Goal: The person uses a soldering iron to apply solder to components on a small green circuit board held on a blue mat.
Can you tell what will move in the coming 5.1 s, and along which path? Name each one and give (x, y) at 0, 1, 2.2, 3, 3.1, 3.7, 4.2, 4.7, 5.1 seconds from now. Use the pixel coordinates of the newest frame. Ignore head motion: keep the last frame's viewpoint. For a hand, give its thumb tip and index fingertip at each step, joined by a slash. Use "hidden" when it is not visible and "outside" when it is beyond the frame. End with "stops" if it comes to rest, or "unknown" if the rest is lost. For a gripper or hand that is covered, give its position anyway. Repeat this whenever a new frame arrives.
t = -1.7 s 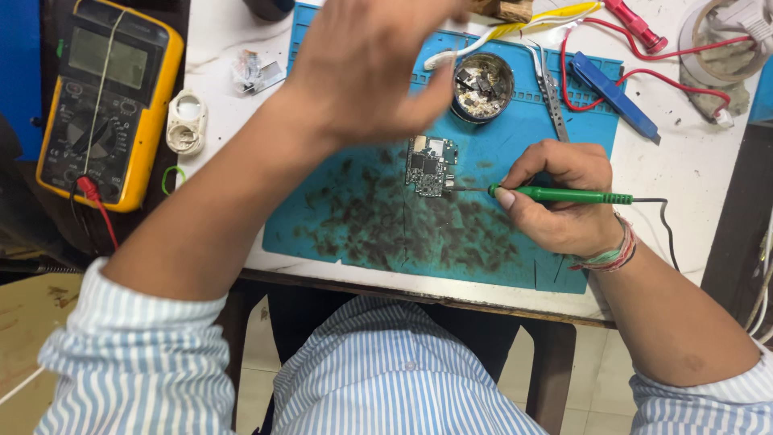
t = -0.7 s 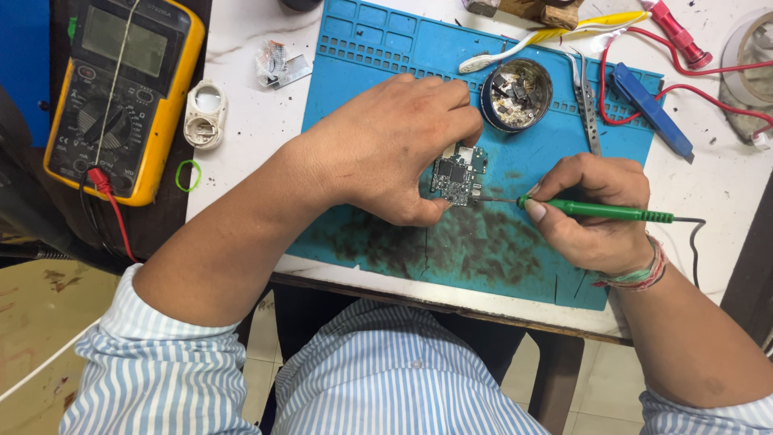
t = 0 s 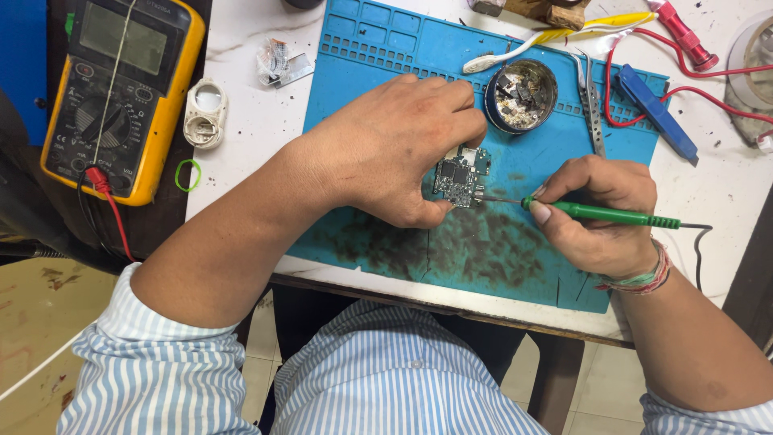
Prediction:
green soldering iron: (592, 213) (592, 207) (593, 209) (625, 193) (643, 171) (608, 165) (627, 191) (608, 204) (603, 202)
right hand: (541, 202)/(549, 200) (541, 197)/(553, 196) (541, 200)/(552, 199) (578, 164)/(589, 160) (596, 146)/(610, 141) (559, 139)/(573, 130) (582, 162)/(593, 154) (554, 194)/(565, 195) (550, 191)/(562, 194)

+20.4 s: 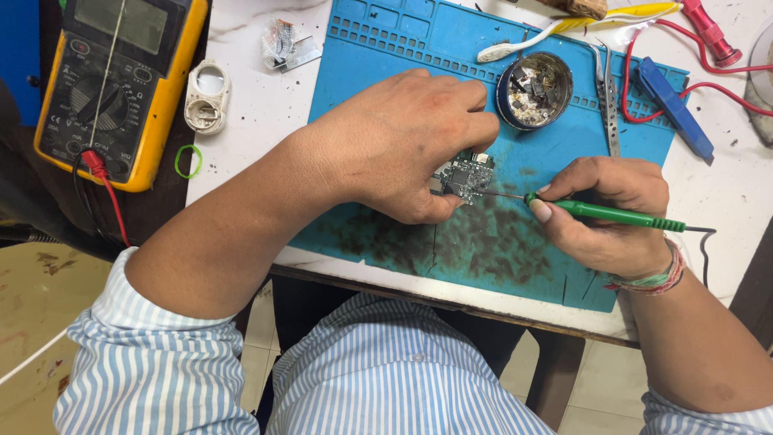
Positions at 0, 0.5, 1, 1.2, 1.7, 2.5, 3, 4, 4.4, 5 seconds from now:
green soldering iron: (592, 211) (593, 213) (592, 215) (603, 212) (623, 196) (595, 208) stops
right hand: (541, 202)/(552, 199) (540, 205)/(551, 202) (539, 207)/(551, 204) (551, 199)/(563, 198) (573, 182)/(579, 185) (545, 203)/(554, 195) stops

